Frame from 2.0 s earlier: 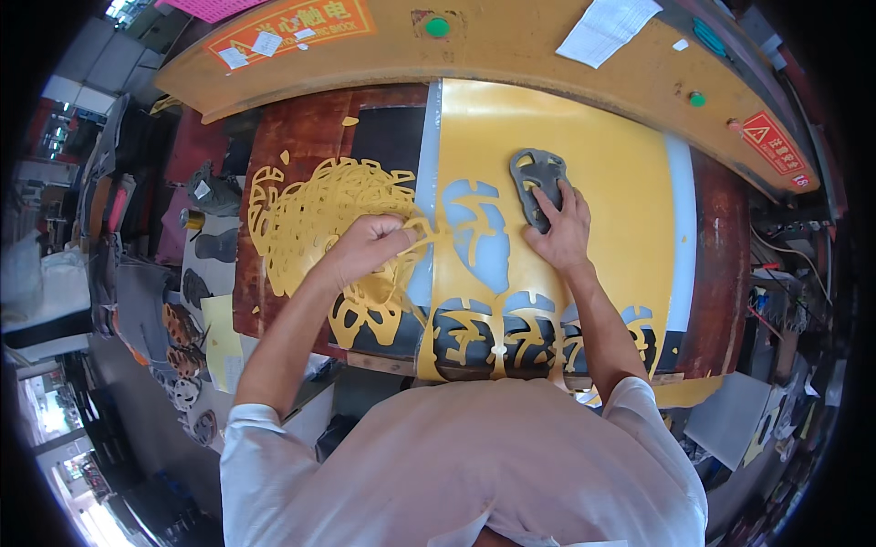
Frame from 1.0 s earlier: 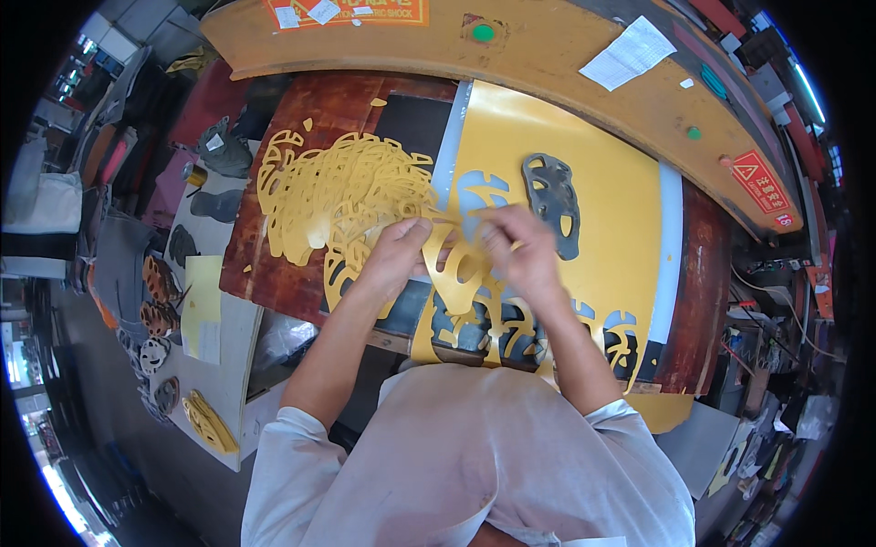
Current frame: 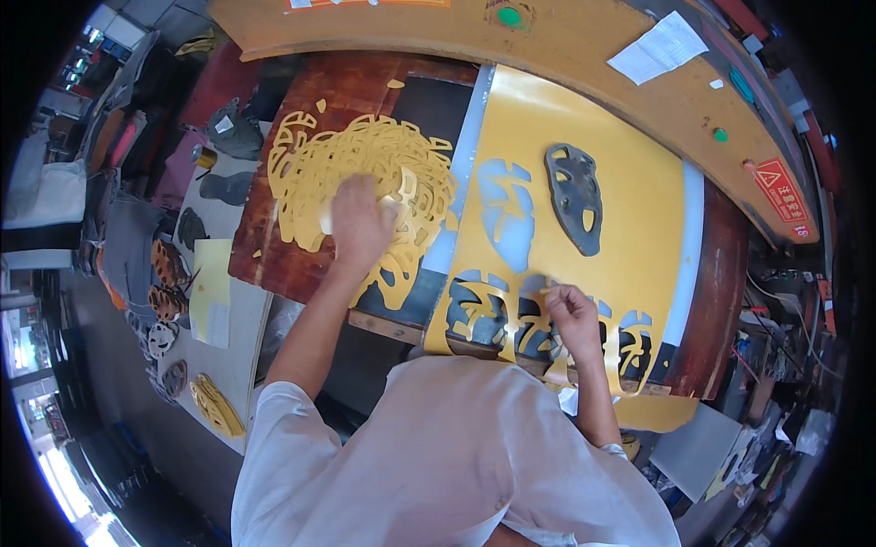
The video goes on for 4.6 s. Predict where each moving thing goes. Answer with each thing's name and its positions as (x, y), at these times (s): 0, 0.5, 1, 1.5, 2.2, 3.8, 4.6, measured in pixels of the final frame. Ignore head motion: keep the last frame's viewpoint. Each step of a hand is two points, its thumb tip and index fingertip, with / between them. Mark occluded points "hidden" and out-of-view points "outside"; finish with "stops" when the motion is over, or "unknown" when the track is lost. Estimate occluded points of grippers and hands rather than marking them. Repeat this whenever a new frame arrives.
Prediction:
dark metal cutting die: (575, 197) (575, 197) (575, 197) (575, 197) (575, 197) (571, 212) (570, 229)
large yellow sheet: (561, 246) (561, 246) (561, 246) (561, 246) (561, 246) (571, 233) (572, 278)
yellow perforated cutout: (390, 205) (394, 203) (391, 193) (412, 188) stops
pile of yellow cutouts: (363, 191) (357, 185) (352, 182) (353, 186) (346, 184) (331, 192) (331, 192)
red-brown sliding press table: (500, 226) (500, 226) (500, 226) (500, 226) (500, 226) (500, 226) (544, 264)
left hand: (394, 204)/(380, 174) (401, 224)/(412, 199) (401, 237)/(403, 207) (345, 161)/(348, 146) (350, 186)/(346, 186) (501, 311)/(488, 313) (441, 300)/(433, 304)
right hand: (546, 296)/(544, 292) (570, 263)/(567, 256) (566, 266)/(563, 258) (565, 266)/(563, 258) (564, 266)/(561, 257) (553, 252)/(567, 224) (631, 306)/(626, 301)

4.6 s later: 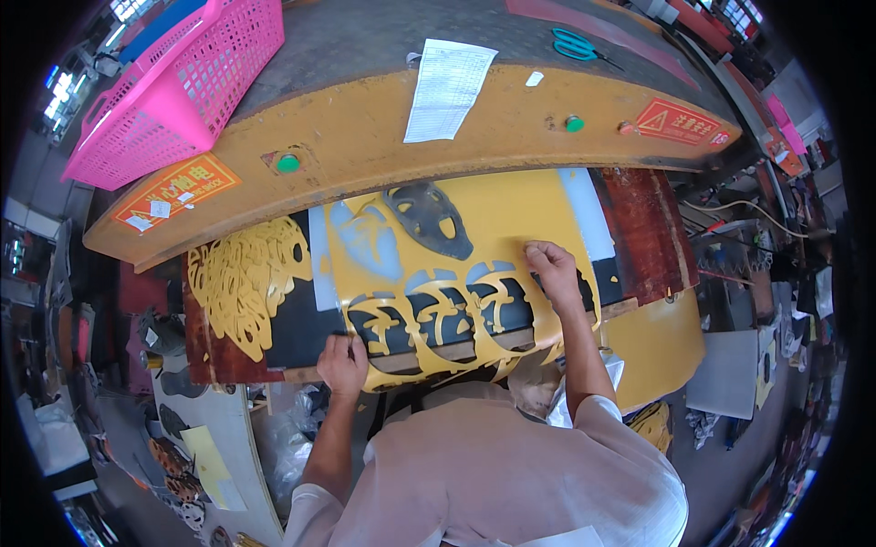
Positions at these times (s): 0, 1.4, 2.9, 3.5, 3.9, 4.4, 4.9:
dark metal cutting die: (431, 220) (422, 210) (449, 226) (449, 226) (449, 226) (449, 226) (439, 323)
large yellow sheet: (458, 260) (437, 214) (470, 273) (480, 349) stops
red-brown sliding press table: (438, 267) (392, 218) (432, 286) (453, 297) (420, 299) (432, 305) (445, 349)
left hand: (355, 338)/(352, 345) (376, 193)/(371, 175) (359, 325)/(356, 326) (349, 323)/(345, 324) (363, 326)/(357, 328) (356, 355)/(352, 355) (456, 377)/(455, 379)
right hand: (529, 250)/(524, 249) (431, 259)/(433, 226) (509, 376)/(508, 359) (578, 267)/(589, 243) (542, 296)/(544, 283) (541, 320)/(542, 306) (455, 363)/(447, 325)

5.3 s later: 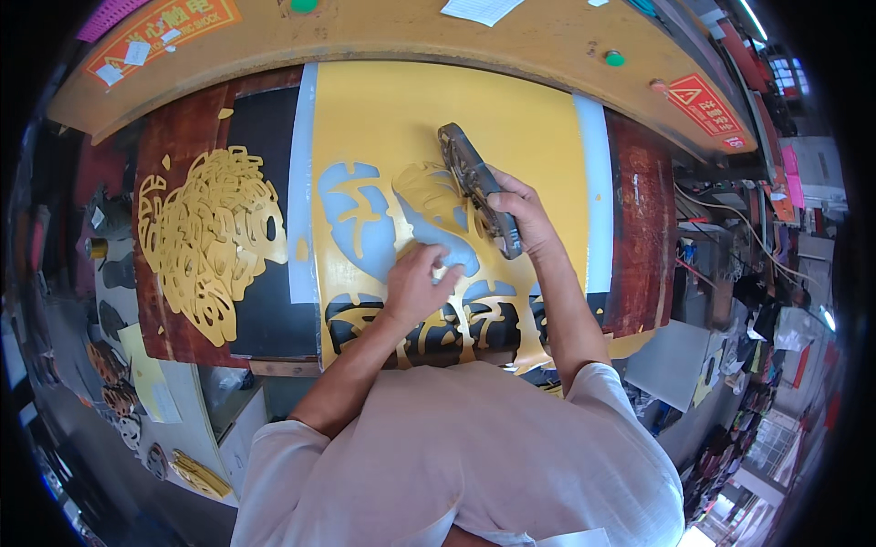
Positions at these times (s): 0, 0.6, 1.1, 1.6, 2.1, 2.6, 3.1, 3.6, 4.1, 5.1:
dark metal cutting die: (476, 189) (506, 179) (505, 177) (511, 197) (511, 197) (511, 197) (511, 197) (512, 189) (549, 202) (531, 209)
large yellow sheet: (452, 212) (452, 212) (452, 212) (452, 212) (452, 212) (452, 212) (452, 212) (452, 212) (459, 210) (440, 232)
yellow perforated cutout: (435, 198) (426, 214) (359, 303) (356, 305) (334, 337) (366, 338) (371, 328) (260, 222) (269, 218) (269, 218)
left hand: (455, 265)/(445, 254) (390, 189)/(402, 203) (351, 301)/(356, 306) (338, 311)/(349, 307) (305, 358)/(322, 348) (358, 311)/(362, 321) (357, 288)/(370, 303) (297, 227)/(280, 204) (491, 222)/(486, 189) (500, 360)/(489, 354)
right hand: (489, 201)/(477, 172) (488, 216)/(502, 184) (486, 213)/(499, 181) (436, 244)/(434, 223) (370, 303)/(345, 307) (381, 312)/(375, 297) (449, 269)/(442, 274) (513, 234)/(533, 208) (540, 221)/(553, 189) (520, 247)/(532, 217)

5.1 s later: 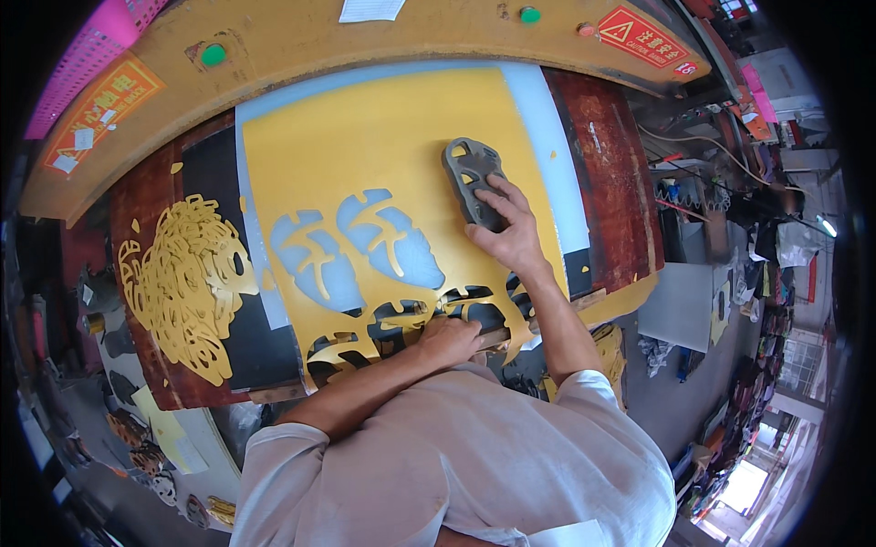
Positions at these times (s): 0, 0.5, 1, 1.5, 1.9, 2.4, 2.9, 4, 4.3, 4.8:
dark metal cutting die: (478, 186) (465, 195) (466, 178) (449, 201) (448, 203) (448, 203) hidden (469, 301) (517, 341) (537, 338)
large yellow sheet: (408, 226) (403, 231) (405, 230) (408, 221) (443, 345) stops
red-brown sliding press table: (386, 226) (386, 226) (386, 226) (386, 226) (400, 227) (405, 247) (408, 255) (417, 304) stops
left hand: (483, 343)/(473, 339) (301, 305)/(291, 309) (267, 256)/(271, 259) (278, 267)/(275, 264) (322, 341)/(318, 336) (349, 330)/(342, 328) (344, 323)/(338, 321) (498, 393)/(489, 397) (501, 411)/(488, 417) (515, 394)/(511, 377)
right hand: (474, 228)/(479, 194) (458, 238)/(460, 209) (457, 221)/(462, 191) (446, 245)/(446, 215) (542, 209)/(539, 202) (557, 249)/(566, 226) (512, 281)/(513, 274) (477, 359)/(479, 318) (523, 382)/(514, 342) (551, 372)/(539, 339)

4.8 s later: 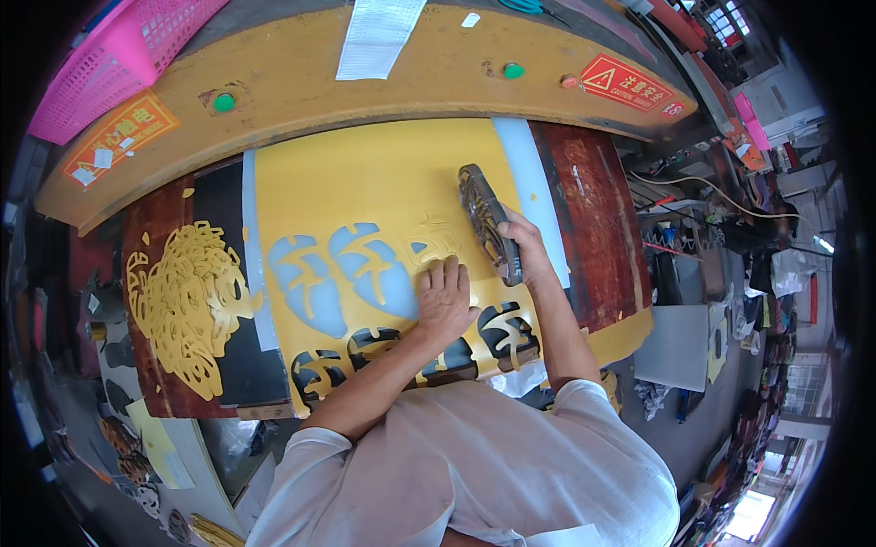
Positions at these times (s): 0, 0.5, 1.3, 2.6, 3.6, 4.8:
yellow perforated cutout: (438, 253) (443, 255) (447, 269) (425, 261) (458, 276) (445, 252)
left hand: (474, 305)/(463, 267) (475, 291)/(452, 265) (435, 245)/(435, 266) (376, 218)/(378, 231) (458, 242)/(456, 250) (469, 266)/(470, 253)
right hand: (501, 229)/(487, 208) (479, 250)/(487, 221) (477, 250)/(485, 219) (474, 248)/(481, 218) (459, 316)/(469, 303) (558, 64)/(552, 53)

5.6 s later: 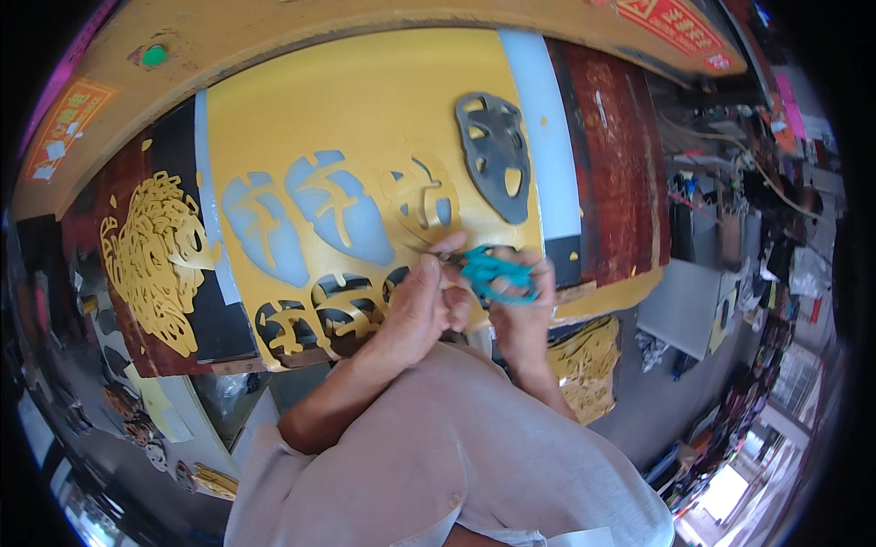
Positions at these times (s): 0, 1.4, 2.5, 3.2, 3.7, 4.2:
yellow perforated cutout: (423, 196) (426, 188) (446, 195) (445, 193) (432, 189) (372, 147)
teal-handled scissors: (482, 269) (502, 270) (494, 273) (496, 273) (565, 232) (547, 206)
left hand: (434, 257)/(466, 249) (455, 225)/(440, 240) (463, 224)/(454, 235) (462, 220)/(452, 234) (457, 211)/(437, 228) (361, 176)/(364, 170)
right hand: (497, 262)/(529, 222) (523, 277)/(493, 246) (516, 282)/(485, 252) (510, 281)/(479, 252) (557, 241)/(546, 209) (548, 212)/(562, 186)

